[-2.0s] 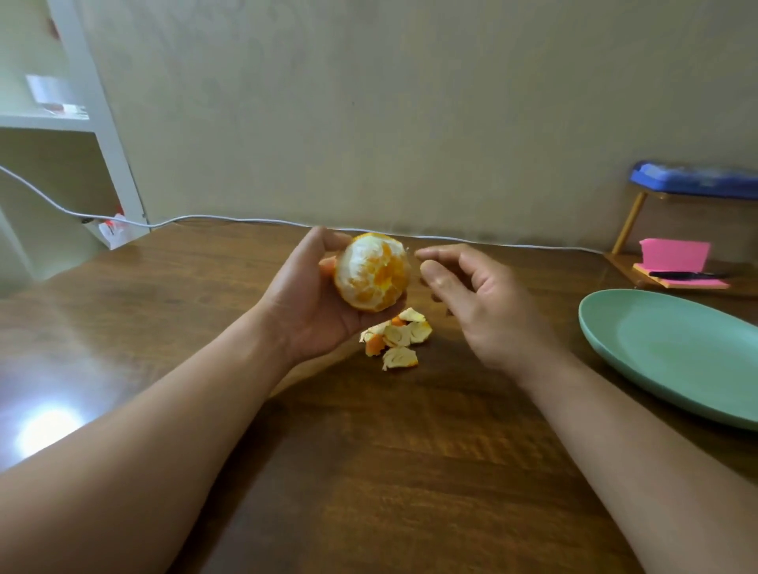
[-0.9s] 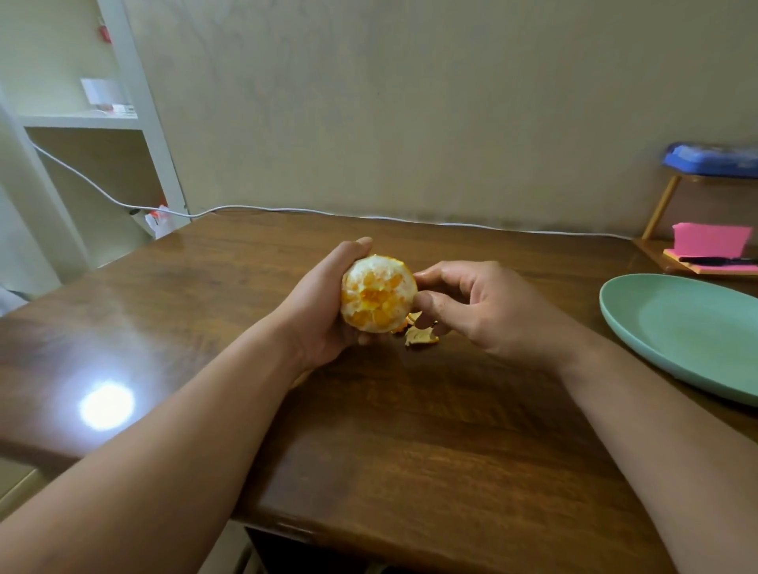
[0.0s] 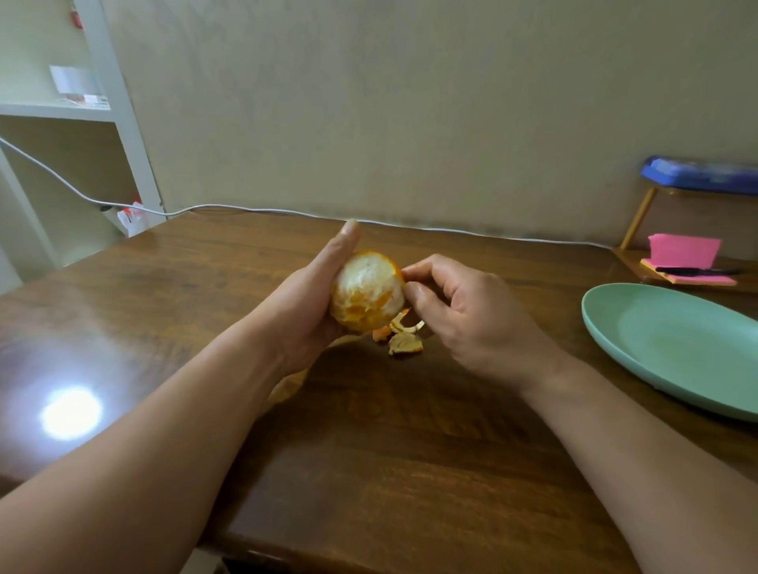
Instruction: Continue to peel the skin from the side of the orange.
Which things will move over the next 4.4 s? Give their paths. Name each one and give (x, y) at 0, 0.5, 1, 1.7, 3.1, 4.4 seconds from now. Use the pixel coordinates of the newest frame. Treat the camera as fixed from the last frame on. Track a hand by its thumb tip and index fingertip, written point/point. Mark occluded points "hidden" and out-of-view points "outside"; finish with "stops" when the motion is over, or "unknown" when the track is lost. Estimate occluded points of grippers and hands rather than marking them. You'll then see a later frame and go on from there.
partly peeled orange: (367, 291) (371, 313) (368, 303) (370, 300) (371, 315) (371, 314)
left hand: (359, 227)/(391, 280) (388, 266)/(397, 294) (377, 257)/(394, 287) (379, 251)/(397, 288) (384, 266)/(394, 288) (385, 267)/(396, 284)
right hand: (411, 288)/(401, 286) (393, 321)/(401, 309) (407, 297)/(406, 302) (408, 295)/(407, 304) (402, 312)/(405, 304) (406, 300)/(403, 302)

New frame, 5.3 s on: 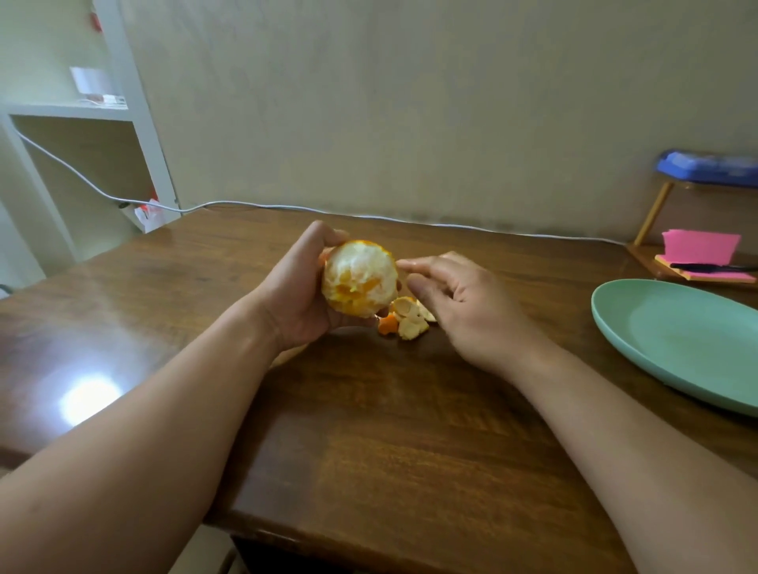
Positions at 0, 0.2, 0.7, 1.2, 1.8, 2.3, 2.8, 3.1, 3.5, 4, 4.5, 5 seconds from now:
partly peeled orange: (359, 278) (376, 289) (375, 302) (381, 309) (376, 313) (376, 311) (359, 279) (358, 277) (373, 288) (388, 271) stops
left hand: (351, 237)/(385, 268) (372, 239)/(403, 275) (388, 244)/(411, 276) (395, 261)/(415, 290) (392, 268)/(408, 286) (390, 264)/(413, 294) (363, 229)/(390, 269) (358, 222)/(391, 266) (352, 222)/(394, 277) (417, 263)/(393, 253) (422, 273)/(399, 249) (423, 273)/(398, 251)
right hand: (413, 278)/(398, 266) (418, 270)/(404, 260) (408, 300)/(396, 261) (408, 303)/(399, 282) (411, 294)/(398, 286) (411, 290)/(395, 274) (417, 292)/(401, 290) (403, 283)/(397, 260) (413, 284)/(397, 270) (416, 270)/(410, 256) stops

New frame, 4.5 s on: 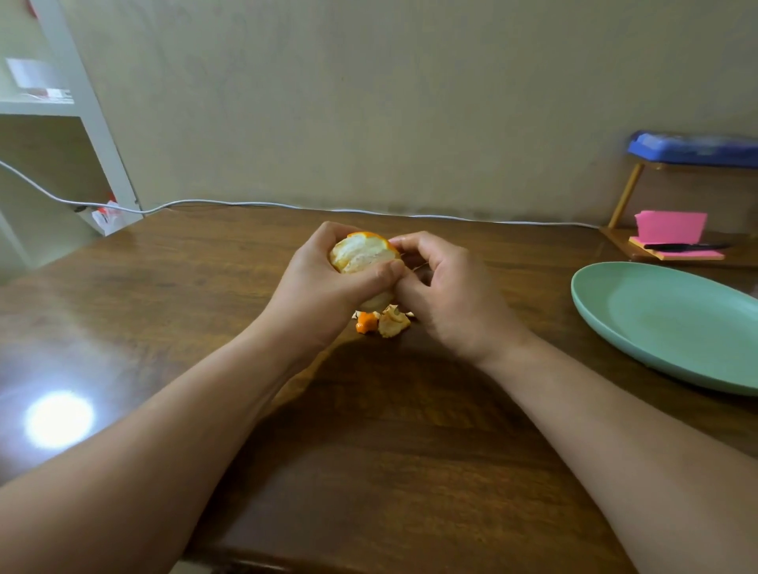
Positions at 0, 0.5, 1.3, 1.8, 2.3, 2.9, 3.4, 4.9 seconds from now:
partly peeled orange: (365, 267) (365, 268) (358, 284) (364, 300) (363, 292) (353, 286) (353, 266) (360, 272)
left hand: (399, 267)/(373, 242) (400, 267)/(373, 244) (369, 238)/(386, 267) (388, 261)/(379, 273) (385, 264)/(375, 266) (358, 242)/(371, 262) (344, 231)/(376, 254) (356, 233)/(382, 259)
right hand: (386, 265)/(385, 245) (389, 267)/(382, 249) (400, 270)/(385, 248) (384, 292)/(382, 282) (386, 289)/(388, 292) (400, 274)/(385, 281) (390, 275)/(391, 253) (387, 280)/(386, 268)

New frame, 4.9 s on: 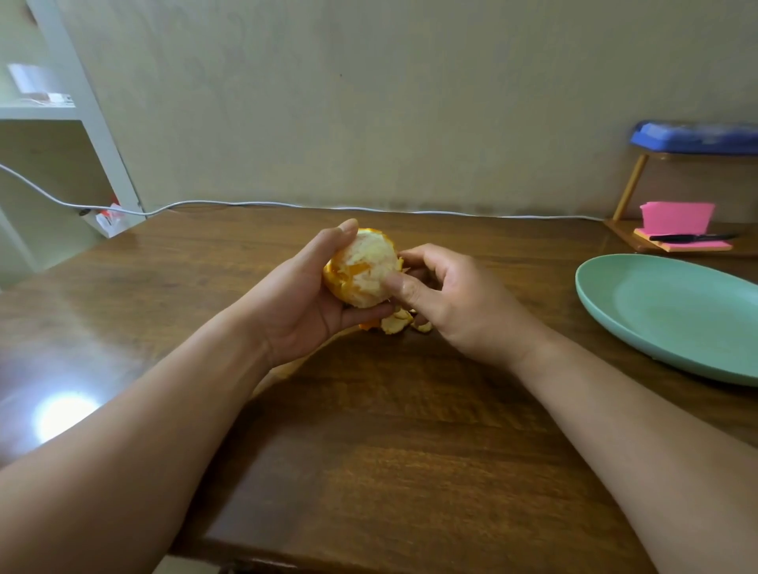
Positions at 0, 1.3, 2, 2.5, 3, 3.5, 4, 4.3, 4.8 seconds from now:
partly peeled orange: (361, 269) (372, 276) (370, 279) (375, 279) (380, 272) (375, 282) (367, 278) (375, 284) (370, 291)
left hand: (356, 229)/(383, 255) (372, 240)/(394, 258) (374, 235)/(391, 263) (377, 248)/(382, 255) (367, 225)/(378, 240) (408, 263)/(387, 250) (394, 256)/(378, 248) (401, 263)/(387, 254) (396, 268)/(386, 267)
right hand: (388, 275)/(387, 264) (402, 280)/(398, 278) (391, 280)/(390, 276) (401, 284)/(396, 274) (414, 258)/(407, 260) (396, 275)/(392, 266) (396, 271)/(383, 263) (403, 274)/(388, 275) (402, 280)/(397, 294)

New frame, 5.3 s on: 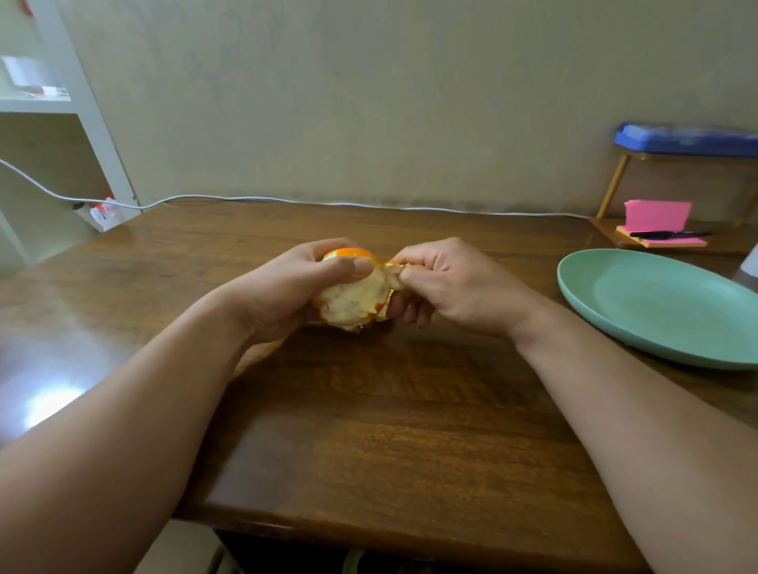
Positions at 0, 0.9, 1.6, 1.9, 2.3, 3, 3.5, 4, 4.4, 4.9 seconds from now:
partly peeled orange: (352, 289) (346, 262) (355, 271) (355, 270) (357, 269) (357, 262) (360, 257) (361, 262) (333, 241) (342, 258)
long piece of orange peel: hidden hidden hidden hidden hidden hidden (408, 256) (406, 261) (434, 270) (417, 314)
left hand: (369, 268)/(378, 270) (350, 213)/(370, 249) (381, 246)/(373, 243) (384, 246)/(374, 240) (384, 250)/(374, 237) (370, 240)/(372, 238) (361, 220)/(375, 241) (376, 237)/(375, 238) (324, 200)/(366, 229) (324, 208)/(363, 242)
right hand: (404, 275)/(384, 297) (370, 269)/(374, 243) (372, 278)/(379, 264) (374, 266)/(380, 261) (380, 274)/(373, 271) (378, 261)/(378, 260) (392, 253)/(386, 232) (383, 261)/(373, 253) (418, 262)/(393, 233) (373, 267)/(373, 236)

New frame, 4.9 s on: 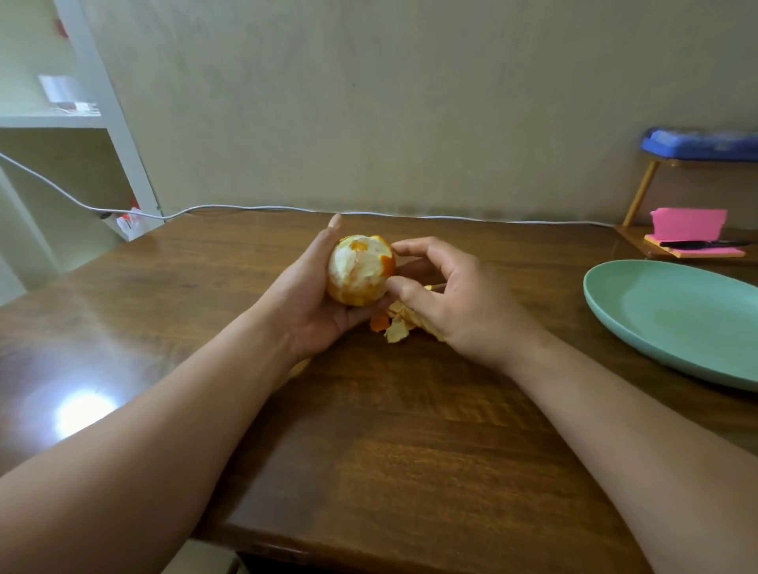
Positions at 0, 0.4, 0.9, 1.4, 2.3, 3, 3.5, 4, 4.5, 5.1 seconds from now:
partly peeled orange: (360, 270) (372, 271) (378, 281) (376, 287) (378, 280) (373, 275) (382, 269) (380, 274) (358, 260) (371, 276)
left hand: (343, 220)/(382, 254) (369, 225)/(390, 254) (391, 240)/(392, 257) (390, 250)/(391, 260) (390, 247)/(390, 257) (369, 230)/(397, 261) (409, 244)/(390, 241) (405, 260)/(392, 246) (356, 222)/(388, 252) (377, 239)/(393, 259)
right hand: (393, 281)/(393, 249) (402, 267)/(412, 260) (401, 287)/(419, 281) (397, 302)/(416, 292) (401, 290)/(400, 286) (411, 280)/(403, 274) (405, 282)/(404, 265) (398, 286)/(412, 272) (444, 284)/(431, 270) (404, 276)/(399, 260)

